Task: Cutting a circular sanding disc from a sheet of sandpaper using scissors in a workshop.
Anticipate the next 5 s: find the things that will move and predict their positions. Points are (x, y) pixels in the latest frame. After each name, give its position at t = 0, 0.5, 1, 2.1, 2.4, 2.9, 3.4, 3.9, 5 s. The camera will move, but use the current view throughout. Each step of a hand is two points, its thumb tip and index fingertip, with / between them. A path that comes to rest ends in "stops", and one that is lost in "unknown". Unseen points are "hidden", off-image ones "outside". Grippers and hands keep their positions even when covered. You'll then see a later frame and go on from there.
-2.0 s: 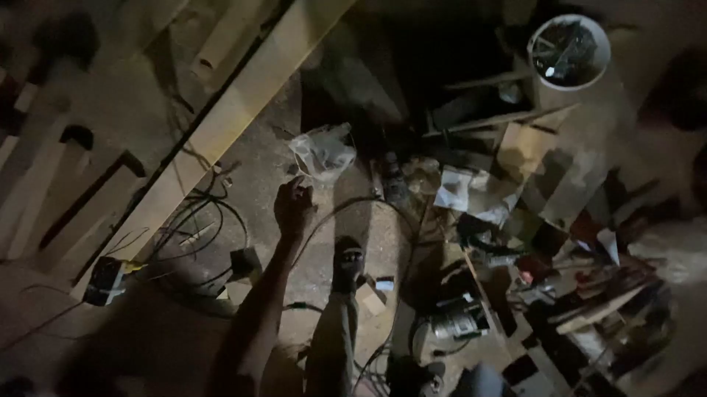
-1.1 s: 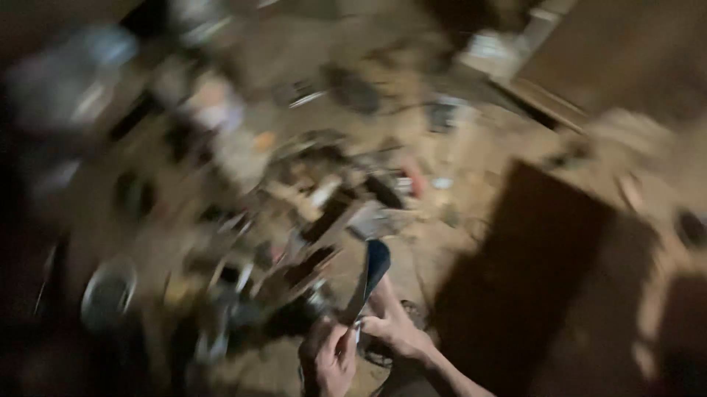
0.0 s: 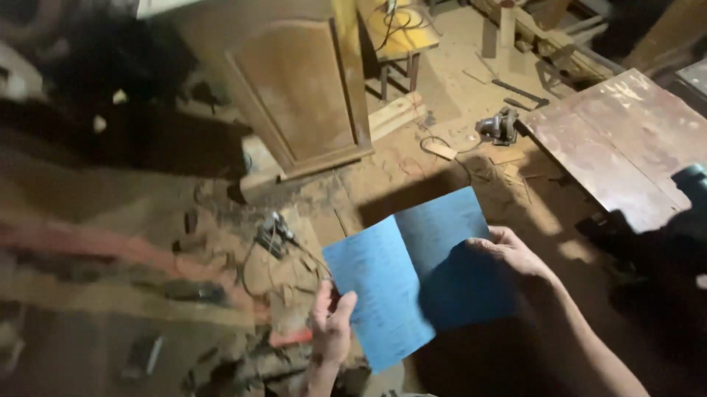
blue-backed sandpaper sheet: (414, 276) (356, 188) (388, 92) outside outside outside outside outside outside
left hand: (352, 289)/(354, 272) (305, 193)/(305, 183) (353, 99)/(350, 98) outside outside outside outside outside outside
right hand: (471, 244)/(467, 249) (411, 174)/(411, 153) (437, 75)/(434, 67) outside outside outside outside outside outside

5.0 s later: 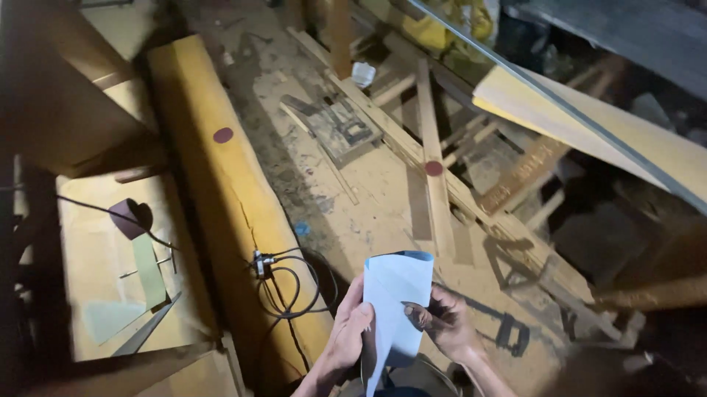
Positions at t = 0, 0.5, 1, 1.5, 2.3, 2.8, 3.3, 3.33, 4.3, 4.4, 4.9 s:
blue-backed sandpaper sheet: (395, 309) (359, 240) (373, 177) (360, 159) (333, 151) (316, 142) (325, 135) (323, 136) (329, 149) (328, 139) (333, 130)
left hand: (367, 301)/(380, 272) (321, 214)/(333, 205) (362, 144)/(353, 149) (347, 129)/(341, 137) (302, 123)/(301, 131) (284, 104)/(281, 117) (302, 116)/(300, 123) (300, 117)/(299, 124) (307, 112)/(301, 123) (310, 114)/(305, 121) (322, 136)/(299, 120)
right hand: (410, 310)/(406, 294) (386, 232)/(379, 223) (392, 173)/(384, 174) (369, 127)/(368, 133) (347, 135)/(352, 139) (362, 135)/(371, 151) (340, 119)/(363, 127) (344, 123)/(367, 131) (353, 132)/(377, 140) (349, 122)/(370, 133) (362, 107)/(373, 127)

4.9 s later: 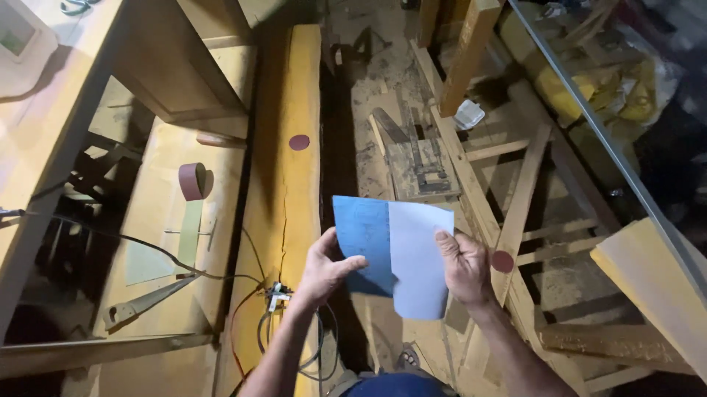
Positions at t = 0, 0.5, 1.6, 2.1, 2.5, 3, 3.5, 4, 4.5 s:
blue-backed sandpaper sheet: (393, 254) (389, 258) (397, 266) (391, 268) (388, 269) (394, 288) (390, 282) (394, 284) (391, 268)
left hand: (375, 266)/(359, 230) (374, 267)/(343, 239) (369, 285)/(360, 247) (377, 286)/(372, 279) (380, 292)/(370, 284) (374, 278)/(372, 271) (377, 283)/(371, 277) (380, 275)/(377, 273) (387, 296)/(382, 297)
right hand: (441, 235)/(444, 262) (438, 244)/(435, 267) (427, 251)/(410, 240) (409, 252)/(397, 246) (411, 253)/(395, 244) (412, 285)/(391, 275) (407, 286)/(388, 274) (416, 248)/(408, 271) (421, 229)/(408, 232)

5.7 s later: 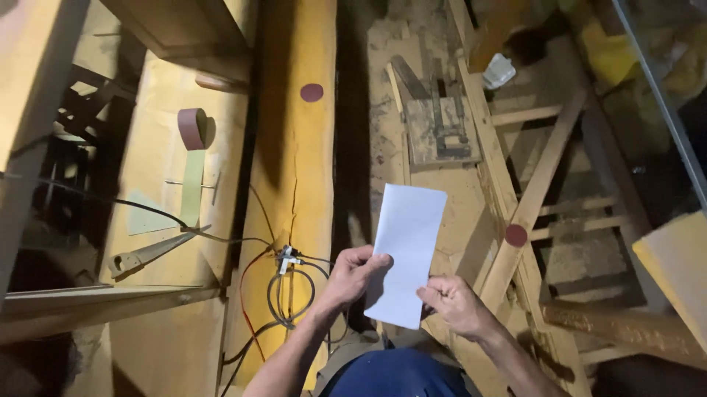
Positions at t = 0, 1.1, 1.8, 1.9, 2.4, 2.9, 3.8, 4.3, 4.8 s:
blue-backed sandpaper sheet: (405, 255) (402, 149) (414, 107) (409, 101) (344, 62) (283, 39) outside outside outside
left hand: (386, 257)/(385, 272) (377, 117)/(376, 138) (367, 62)/(368, 88) (367, 55)/(374, 77) (325, 59)/(326, 80) (267, 38)/(267, 51) outside/(199, 11) (208, 11)/(223, 27) outside
right hand: (417, 289)/(439, 304) (411, 138)/(435, 143) (418, 72)/(433, 89) (404, 59)/(420, 80) (344, 27)/(364, 35) (285, 15)/(303, 27) outside outside outside

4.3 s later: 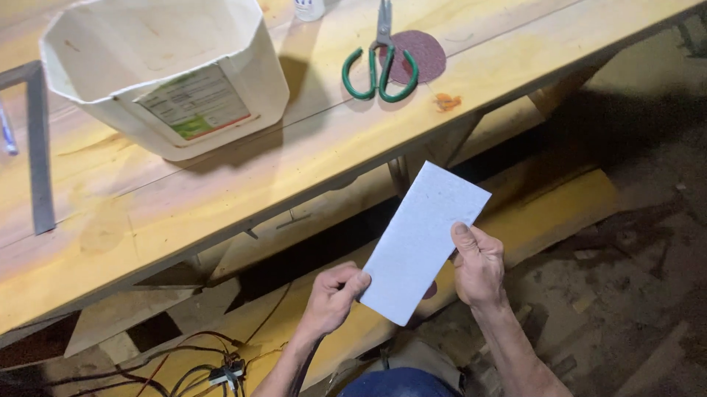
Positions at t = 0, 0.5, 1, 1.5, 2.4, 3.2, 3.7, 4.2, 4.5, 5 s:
blue-backed sandpaper sheet: (423, 241) (438, 201) (507, 172) (521, 123) (476, 133) (474, 137) (458, 145) (460, 147) (462, 139) (462, 138)
green-handled scissors: (381, 57) (381, 57) (376, 57) (316, 29) (493, 187) (491, 189) (461, 237) (460, 239) (466, 237) (395, 220)
left hand: (368, 278)/(363, 298) (401, 250)/(401, 258) (382, 101)/(359, 98) (331, 80)/(328, 74) (493, 202)/(491, 185) (488, 203)/(484, 190) (471, 259)/(449, 232) (463, 253)/(460, 241) (485, 263)/(458, 241) (384, 253)/(381, 232)
right hand: (461, 226)/(457, 255) (484, 192)/(488, 211) (566, 159)/(558, 163) (551, 166)/(553, 146) (516, 175)/(505, 169) (522, 177)/(503, 172) (474, 209)/(466, 197) (475, 213)/(467, 199) (490, 199)/(481, 187) (499, 189)/(491, 172)

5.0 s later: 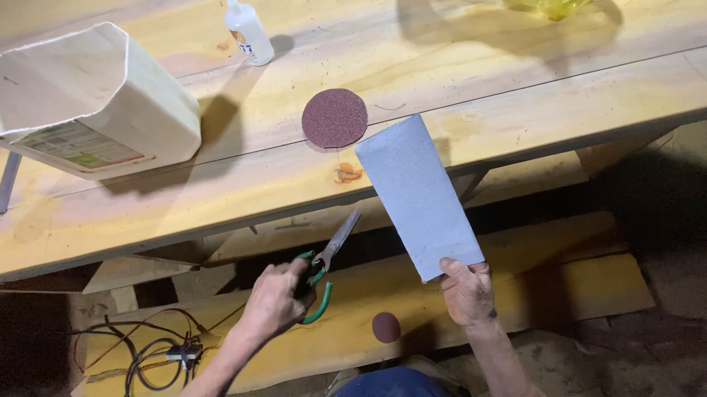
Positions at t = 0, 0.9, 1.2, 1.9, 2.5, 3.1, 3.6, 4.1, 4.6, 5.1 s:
blue-backed sandpaper sheet: (420, 196) (419, 199) (419, 200) (418, 193) (417, 204) (412, 213) (408, 225) (409, 226) (412, 226) (416, 229)
green-handled scissors: (321, 265) (365, 260) (365, 258) (365, 255) (363, 261) (363, 264) (367, 270) (368, 271) (369, 270) (370, 263)
left hand: (304, 294)/(307, 272) (345, 287)/(362, 259) (350, 281)/(349, 266) (342, 280)/(350, 257) (343, 286)/(353, 254) (345, 284)/(344, 267) (350, 287)/(346, 272) (353, 288)/(352, 273) (349, 285)/(349, 269) (352, 272)/(352, 260)
right hand: (443, 260)/(443, 239) (448, 259)/(446, 235) (448, 258)/(447, 232) (430, 216)/(443, 213) (430, 228)/(440, 234) (430, 237)/(441, 248) (427, 242)/(440, 255) stops

